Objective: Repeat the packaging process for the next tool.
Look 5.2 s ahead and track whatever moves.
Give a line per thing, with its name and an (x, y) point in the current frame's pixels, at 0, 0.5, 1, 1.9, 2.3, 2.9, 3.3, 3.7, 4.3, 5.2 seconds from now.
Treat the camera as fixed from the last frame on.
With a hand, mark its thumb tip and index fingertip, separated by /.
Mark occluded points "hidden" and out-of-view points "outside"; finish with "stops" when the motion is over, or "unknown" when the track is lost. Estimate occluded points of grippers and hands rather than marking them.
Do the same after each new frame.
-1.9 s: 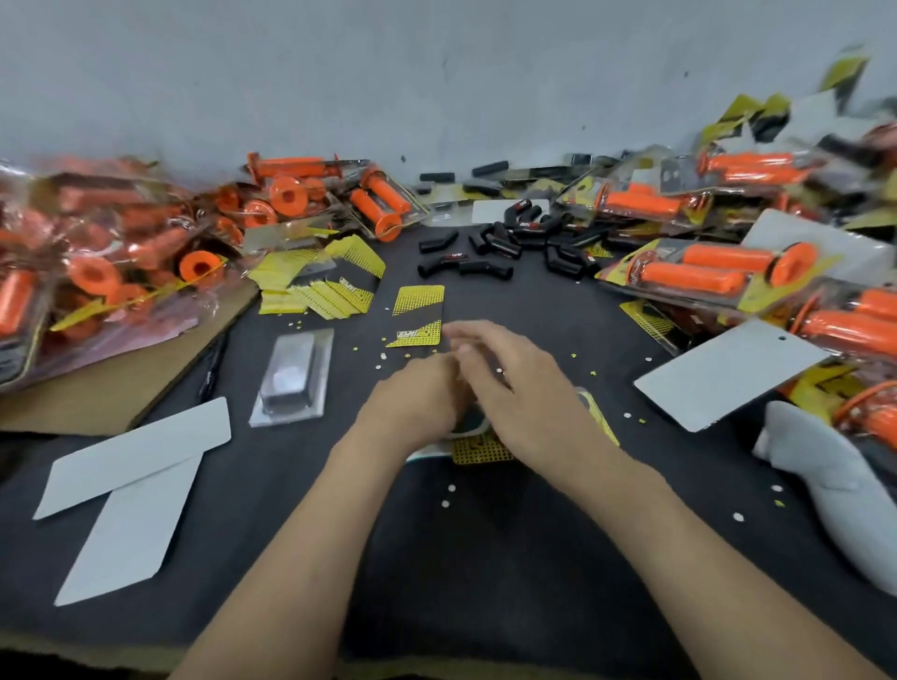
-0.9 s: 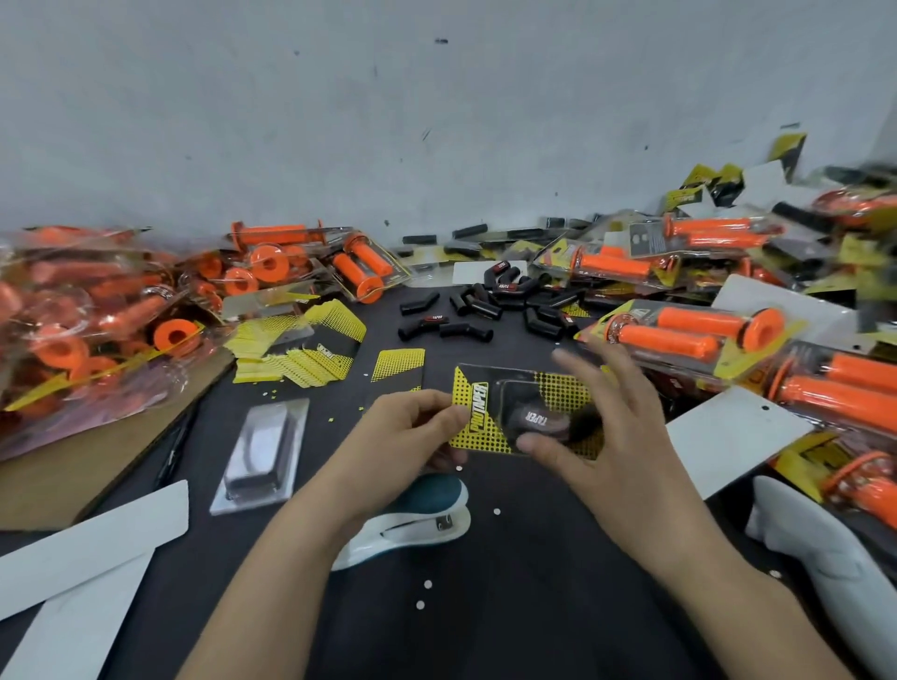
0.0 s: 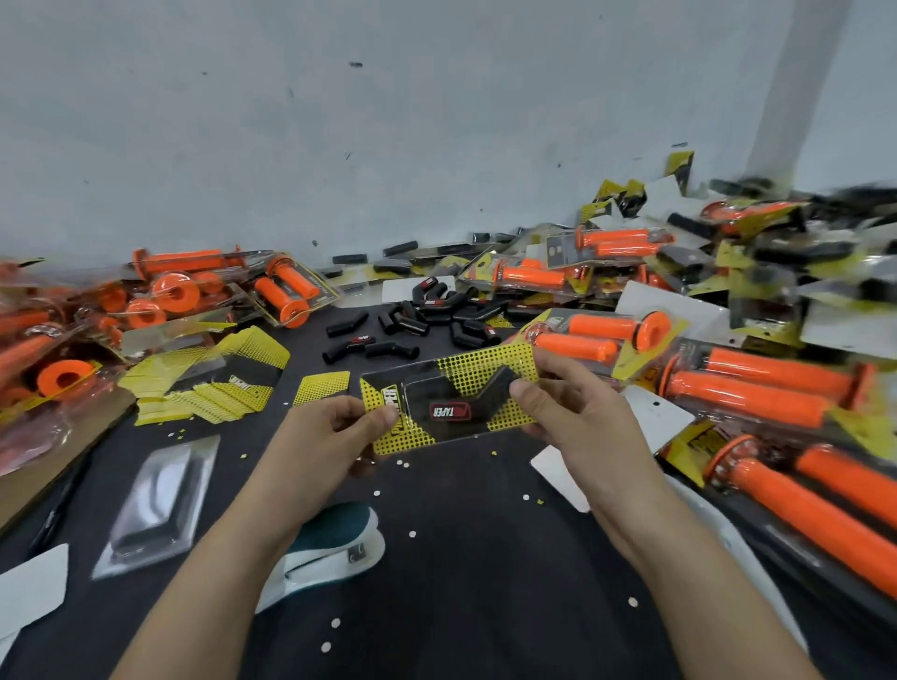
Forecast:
yellow carded blister pack with black part: (451, 397) (655, 276) hidden hidden hidden hidden hidden hidden hidden hidden
clear plastic blister shell: (158, 505) (158, 505) (158, 505) (158, 505) (164, 503) (162, 476) (140, 466) (355, 394) (436, 479) (469, 503)
remaining clear plastic blister shells: (158, 510) (158, 510) (158, 510) (158, 510) (164, 508) (160, 482) (166, 519) stops
black angled rubber part: (392, 351) (392, 351) (392, 351) (392, 351) (392, 351) (392, 351) (392, 351) (392, 351) (392, 351) (428, 349)
left hand: (397, 404)/(391, 437) (600, 306)/(599, 325) (722, 234)/(724, 256) (218, 414)/(212, 432) (199, 443)/(187, 457) (202, 411)/(205, 425) (198, 393)/(196, 405) (316, 338)/(343, 325) (334, 377)/(332, 380) (413, 350)/(422, 358)
right hand: (513, 378)/(528, 341) (792, 292)/(794, 270) (755, 293)/(745, 281) (379, 406)/(376, 373) (356, 413)/(352, 388) (364, 416)/(361, 387) (355, 421)/(349, 391) (373, 370)/(360, 367) (453, 436)/(423, 434) (502, 357)/(507, 332)

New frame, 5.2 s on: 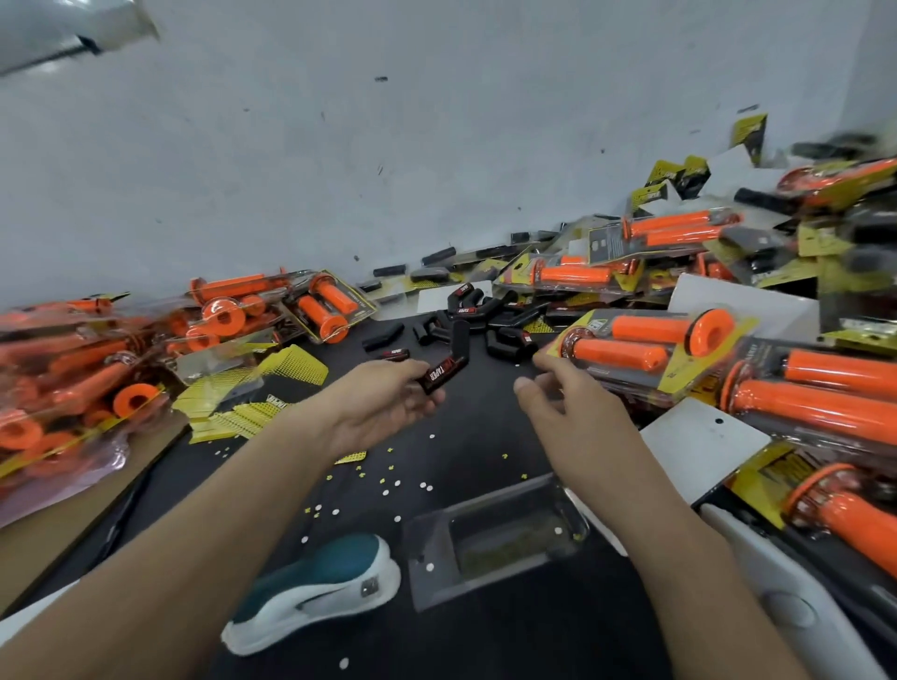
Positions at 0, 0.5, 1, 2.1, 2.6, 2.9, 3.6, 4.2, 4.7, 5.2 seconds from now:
black angled rubber part: (447, 365) (480, 449) (520, 526) (501, 532) stops
yellow and black card with white back: (350, 451) (350, 451) (350, 451) (399, 431) (396, 416) (399, 415) (405, 417) (407, 422) (397, 420) (362, 451)
left hand: (431, 367)/(441, 375) (447, 468)/(456, 453) (511, 528)/(502, 503) (320, 412)/(347, 411) (321, 442)/(334, 408) (324, 438)/(342, 426) (306, 457)/(338, 437) (313, 464)/(335, 433) (308, 413)/(336, 418) (274, 433)/(304, 443)
right hand: (520, 374)/(529, 343) (501, 378)/(489, 364) (507, 411)/(497, 399) (445, 400)/(450, 374) (456, 397)/(451, 372) (458, 397)/(456, 373) (460, 402)/(458, 377) (461, 407)/(459, 383) (453, 407)/(455, 387) (459, 498)/(444, 491)

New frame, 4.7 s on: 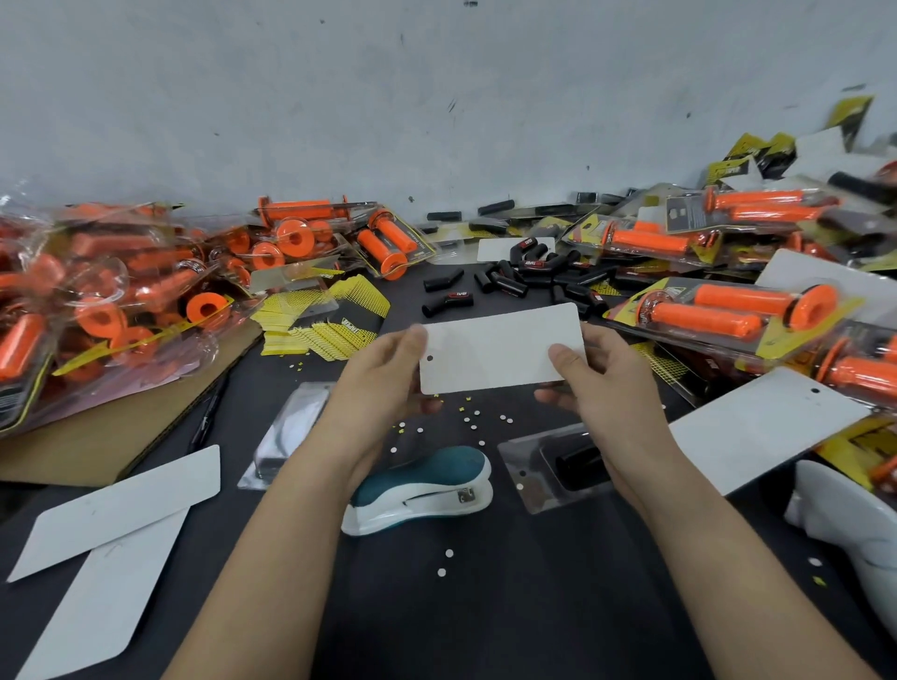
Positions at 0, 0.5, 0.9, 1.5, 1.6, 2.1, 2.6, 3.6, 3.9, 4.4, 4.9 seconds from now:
clear plastic blister shell: (566, 467) (566, 466) (550, 429) (552, 424) (552, 424) (590, 429) (567, 444) (562, 439) (550, 419) (535, 363) (543, 456)
black angled rubber part: (582, 465) (577, 466) (559, 432) (559, 429) (559, 429) (606, 436) hidden hidden hidden (551, 364) (552, 453)
yellow and black card with white back: (502, 349) (454, 377) (457, 408) (455, 399) (465, 404) (495, 422) (550, 428) (527, 423) (530, 408) (533, 364) (543, 460)
large white card with hang hole: (761, 428) (761, 428) (761, 428) (761, 428) (761, 428) (786, 419) (729, 412) stops
left hand: (417, 332)/(438, 341) (376, 348)/(405, 360) (381, 359)/(405, 369) (386, 350)/(388, 350) (398, 358)/(399, 360) (416, 389)/(421, 420) (482, 406)/(482, 415) (452, 447)/(445, 424) (507, 412)/(493, 421) (474, 373)/(470, 412) (435, 367)/(445, 407)
right hand: (558, 345)/(558, 326) (553, 429)/(533, 422) (554, 386)/(540, 390) (556, 382)/(545, 384) (558, 382)/(544, 383) (630, 361)/(611, 341) (610, 405)/(588, 365) (510, 433)/(497, 419) (521, 379)/(515, 402) (583, 335)/(592, 315) (568, 423)/(597, 396)

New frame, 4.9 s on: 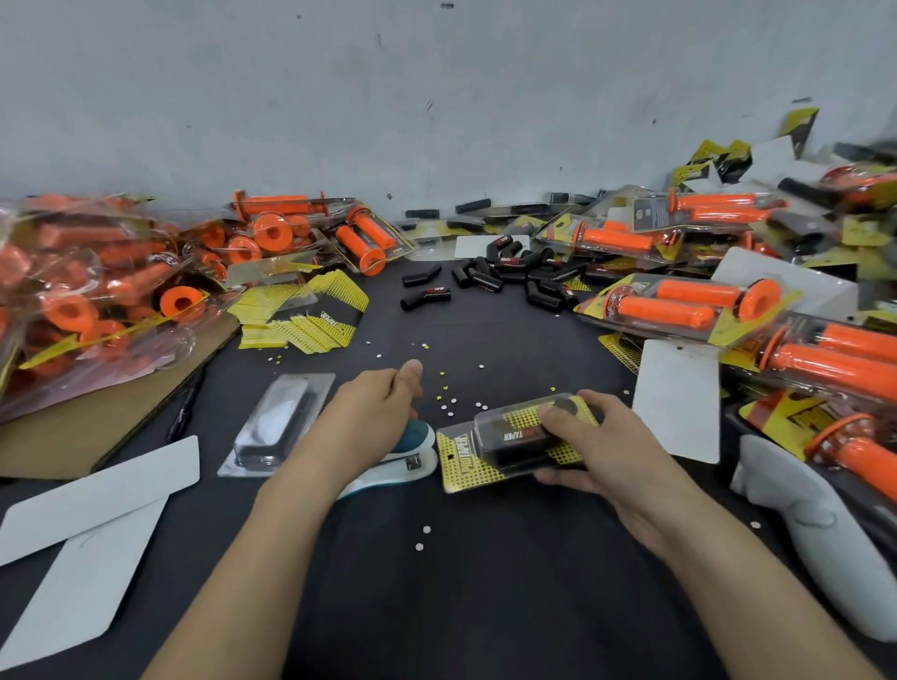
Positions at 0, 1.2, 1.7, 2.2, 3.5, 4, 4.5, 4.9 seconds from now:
teal and white stapler: (385, 460) (366, 463) (349, 481) (359, 469) stops
clear plastic blister shell: (516, 440) (472, 448) (491, 453) (491, 453) (607, 319) outside hidden hidden
black angled rubber part: (524, 436) (479, 442) (504, 442) hidden (618, 320) outside hidden hidden
yellow and black card with white back: (516, 443) (472, 454) (491, 459) (491, 459) (607, 322) outside hidden hidden
left hand: (412, 355)/(422, 395) (398, 414)/(408, 418) unknown
right hand: (538, 406)/(566, 383) (508, 387)/(549, 380) (323, 399)/(337, 426) (430, 387)/(429, 356) (700, 273)/(713, 244) outside (668, 276)/(676, 250) (496, 307)/(505, 276)

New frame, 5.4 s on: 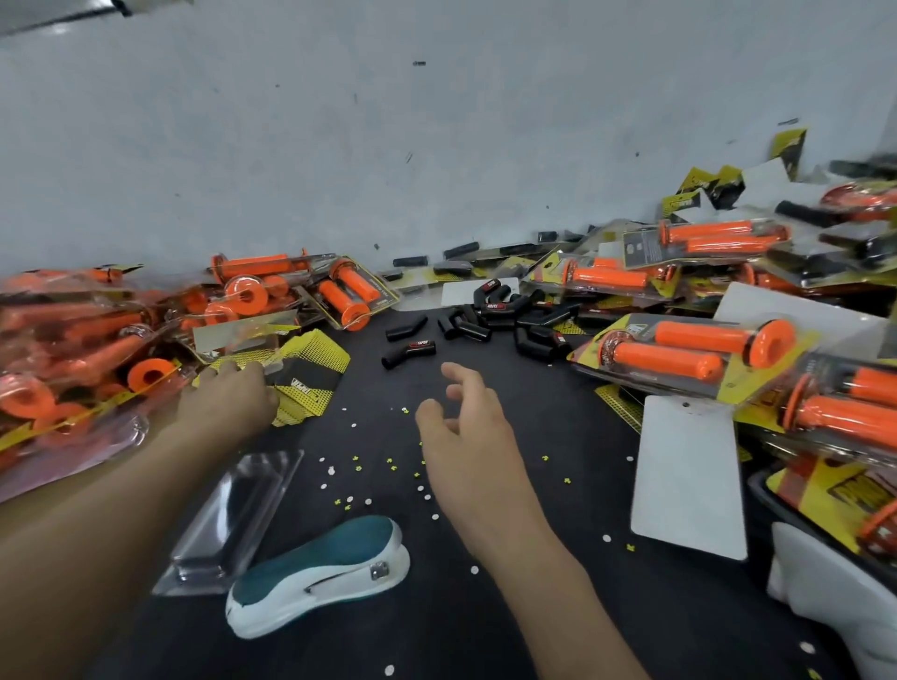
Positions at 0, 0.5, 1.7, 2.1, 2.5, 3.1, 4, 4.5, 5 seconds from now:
clear plastic blister shell: (230, 522) (230, 522) (223, 474) (261, 478) (266, 509) (379, 416) (486, 484) stops
remaining clear plastic blister shells: (230, 526) (230, 526) (218, 481) (244, 487) (171, 492) (284, 524) stops
black angled rubber part: (408, 352) (408, 352) (408, 352) (408, 352) (408, 352) (408, 352) (412, 351) (497, 310) (485, 417)
left hand: (266, 388)/(253, 380) (273, 390)/(272, 389) (277, 412)/(276, 419) (301, 425)/(319, 431) (253, 427)/(277, 426) (295, 336)/(347, 343) (404, 363)/(388, 346) (469, 326)/(475, 315) (465, 425)/(470, 402)
right hand: (429, 394)/(438, 353) (403, 410)/(408, 371) (368, 439)/(361, 407) (312, 453)/(330, 413) (318, 460)/(326, 423) (419, 413)/(403, 382) (556, 431)/(523, 409) (557, 357)/(552, 338) (488, 423)/(464, 378)

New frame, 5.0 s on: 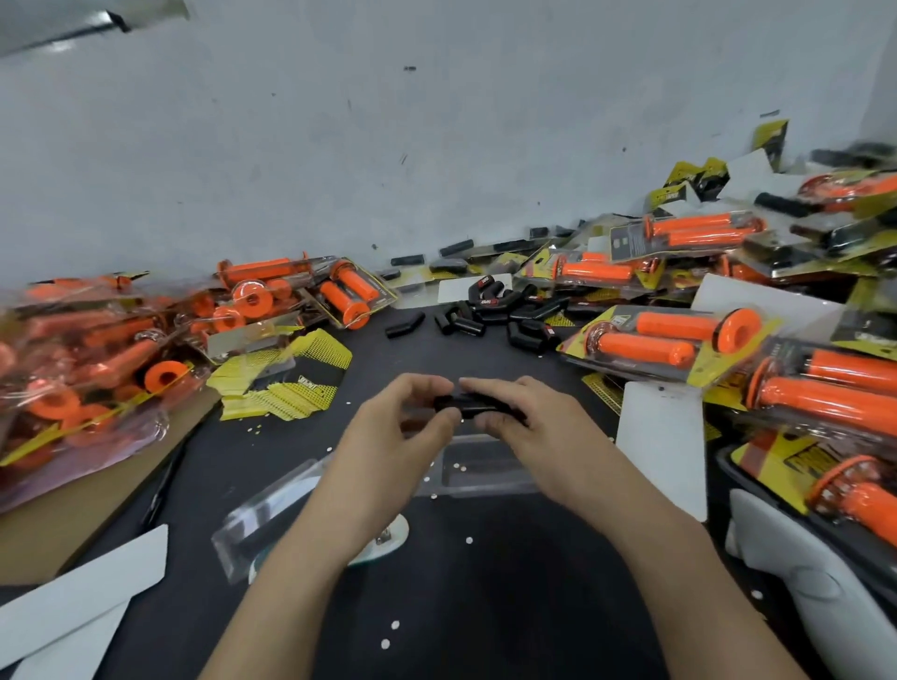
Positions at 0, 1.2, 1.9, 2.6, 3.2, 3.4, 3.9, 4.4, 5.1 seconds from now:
black angled rubber part: (476, 405) (497, 472) (497, 472) (497, 472) (497, 472) (497, 472) (497, 472) (487, 469) (488, 465)
yellow and black card with white back: hidden hidden (269, 375) (361, 325) (412, 392) (406, 398) (392, 418) (363, 456) (375, 437)
left hand: (456, 411)/(459, 390) (391, 382)/(392, 376) (255, 398)/(270, 388) (298, 333)/(309, 334) (337, 405)/(358, 406) (332, 409)/(352, 398) (312, 424)/(340, 408) (287, 431)/(310, 435) (295, 403)/(308, 379)
right hand: (478, 410)/(455, 370) (530, 407)/(525, 390) (534, 396)/(521, 380) (500, 350)/(500, 328) (467, 381)/(452, 364) (460, 388)/(446, 375) (459, 394)/(448, 379) (480, 444)/(474, 427) (485, 442)/(483, 418)

